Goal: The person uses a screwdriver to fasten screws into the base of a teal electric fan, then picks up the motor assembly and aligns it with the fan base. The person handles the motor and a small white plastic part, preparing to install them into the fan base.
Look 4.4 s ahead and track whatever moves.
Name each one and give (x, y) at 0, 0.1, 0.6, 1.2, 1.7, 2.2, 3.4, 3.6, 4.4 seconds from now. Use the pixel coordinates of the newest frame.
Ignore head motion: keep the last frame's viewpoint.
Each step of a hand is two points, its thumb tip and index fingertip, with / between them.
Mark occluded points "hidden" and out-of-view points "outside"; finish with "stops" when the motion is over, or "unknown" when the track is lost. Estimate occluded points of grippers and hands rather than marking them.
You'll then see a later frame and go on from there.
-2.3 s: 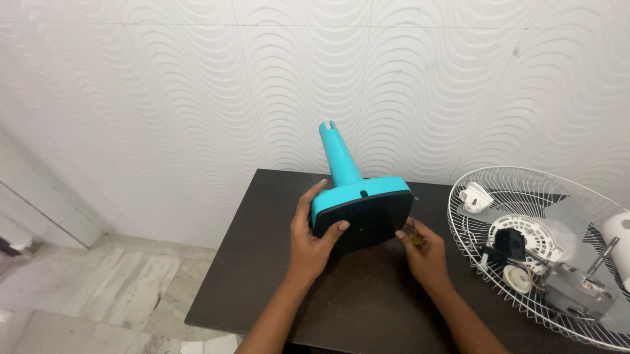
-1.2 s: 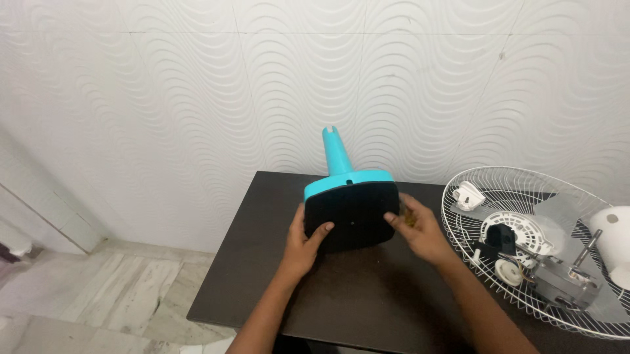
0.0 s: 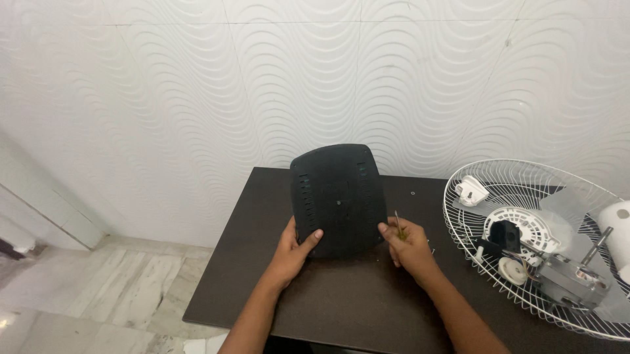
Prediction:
teal fan base with black bottom: (339, 202) (334, 199) (330, 194) (325, 191) (322, 189) (321, 191) (348, 182) stops
yellow-handled screwdriver: (401, 231) (400, 223) (398, 226) (398, 229) (432, 243) (408, 251) (385, 243) stops
left hand: (322, 231)/(311, 210) (319, 229)/(307, 209) (310, 243)/(299, 201) (317, 244)/(292, 203) (320, 243)/(291, 200) (319, 244)/(286, 202) (346, 224)/(334, 201) (348, 225)/(336, 206) (353, 224)/(336, 203)
right hand: (382, 225)/(380, 223) (388, 215)/(390, 235) (381, 227)/(375, 222) (384, 228)/(380, 220) (449, 246)/(440, 236) (416, 260)/(419, 252) (365, 243)/(364, 236) stops

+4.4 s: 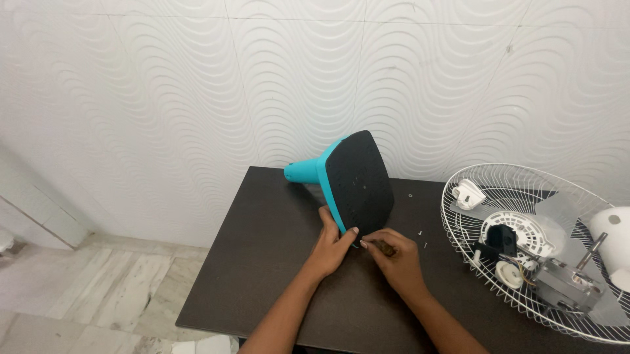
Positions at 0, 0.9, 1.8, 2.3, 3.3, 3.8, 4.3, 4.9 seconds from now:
teal fan base with black bottom: (352, 184) (353, 184) (345, 182) (329, 176) (331, 177) stops
yellow-handled screwdriver: (384, 247) (380, 247) (378, 236) (376, 237) (384, 245) (383, 247) (381, 248) (378, 245)
small silver screw: (360, 242) (357, 244) (355, 239) (343, 231) stops
left hand: (354, 227)/(336, 206) (354, 225)/(336, 206) (347, 224)/(327, 205) (335, 216)/(316, 202) (337, 216)/(317, 199) stops
right hand: (364, 245)/(363, 239) (362, 246)/(365, 239) (376, 239)/(380, 232) (373, 246)/(368, 225) (376, 248)/(374, 238) (374, 248)/(371, 240) (371, 251)/(374, 236) (369, 251)/(373, 235)

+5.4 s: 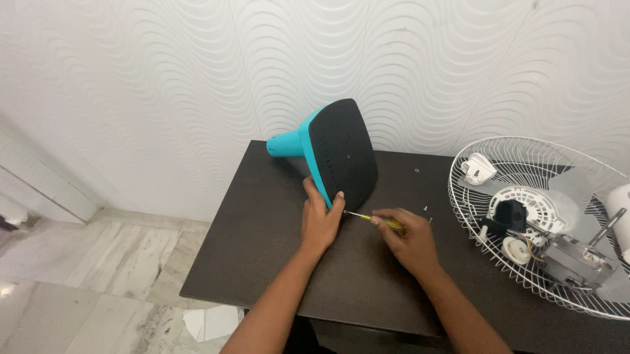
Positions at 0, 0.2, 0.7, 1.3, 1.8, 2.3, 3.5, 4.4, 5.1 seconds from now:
yellow-handled screwdriver: (382, 221) (380, 222) (378, 223) (379, 223) (378, 222) (380, 223) (368, 220) (366, 224) (361, 226)
right hand: (374, 221)/(375, 215) (375, 227)/(379, 219) (373, 230)/(378, 219) (371, 227)/(375, 217) (373, 229)/(376, 218) (372, 228)/(377, 219) (362, 231)/(370, 214) (358, 231)/(366, 225) (360, 234)/(360, 223)

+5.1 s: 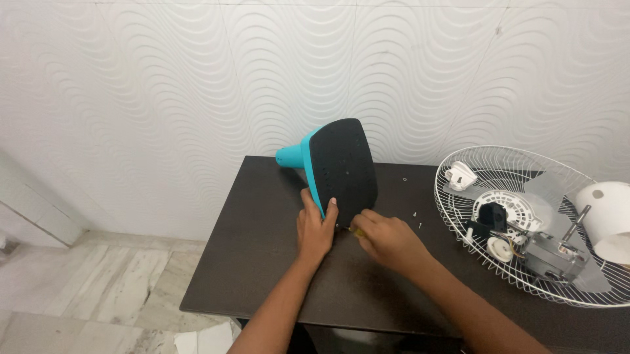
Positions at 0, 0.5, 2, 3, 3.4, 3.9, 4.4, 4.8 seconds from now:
left hand: (333, 199)/(320, 194) (334, 198)/(319, 193) (334, 199)/(324, 197) (343, 208)/(330, 196) stops
right hand: (357, 239)/(356, 228) (359, 238)/(357, 225) (345, 238)/(351, 238) (348, 243)/(353, 244) (349, 237)/(353, 239) (348, 240)/(352, 236) (350, 248)/(350, 238) (349, 245)/(347, 239)

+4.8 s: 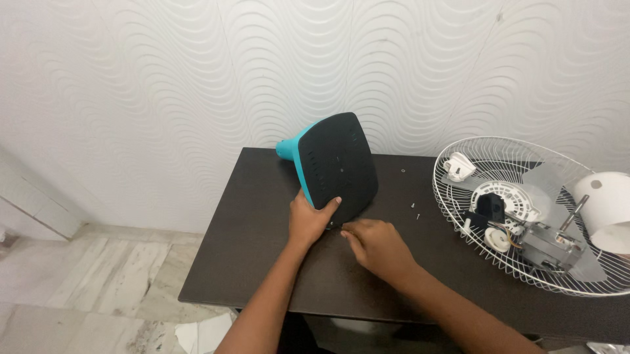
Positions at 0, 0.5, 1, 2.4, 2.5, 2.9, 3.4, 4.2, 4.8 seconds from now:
teal fan base with black bottom: (336, 168) (326, 167) (315, 168) (338, 167) (338, 172) (346, 178) (357, 170) (356, 165) (340, 150)
yellow-handled screwdriver: (344, 229) (397, 235) (405, 230) stops
small silver screw: (332, 223) (315, 220) hidden (298, 195) (296, 187) (307, 172) (322, 161) (323, 164) (291, 176)
small silver screw: (417, 216) hidden hidden hidden hidden hidden (407, 213) (355, 213) (358, 209)
left hand: (340, 198)/(326, 187) (313, 182)/(305, 184) (304, 181)/(288, 183) (319, 187)/(307, 173) (318, 185)/(309, 180) (331, 193)/(316, 185) (336, 202)/(326, 184) (338, 199)/(328, 188) (340, 195)/(327, 181)
right hand: (345, 235)/(343, 230) (384, 242)/(387, 229) (426, 228)/(415, 215) (413, 231)/(409, 216) (413, 229)/(409, 217) (413, 227)/(409, 219) (411, 221)/(407, 213) (359, 218)/(357, 212) (362, 215)/(362, 212)

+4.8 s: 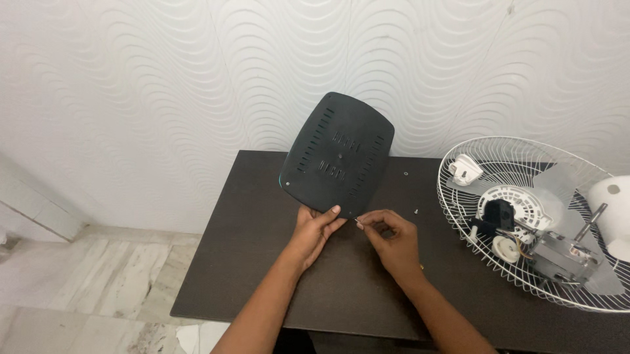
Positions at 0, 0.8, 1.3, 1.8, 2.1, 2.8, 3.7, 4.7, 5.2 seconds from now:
teal fan base with black bottom: (339, 155) (351, 160) stops
small silver screw: (287, 184) (307, 185) (315, 184) (316, 183) (318, 182) stops
left hand: (339, 205)/(326, 188) (351, 217)/(334, 194) stops

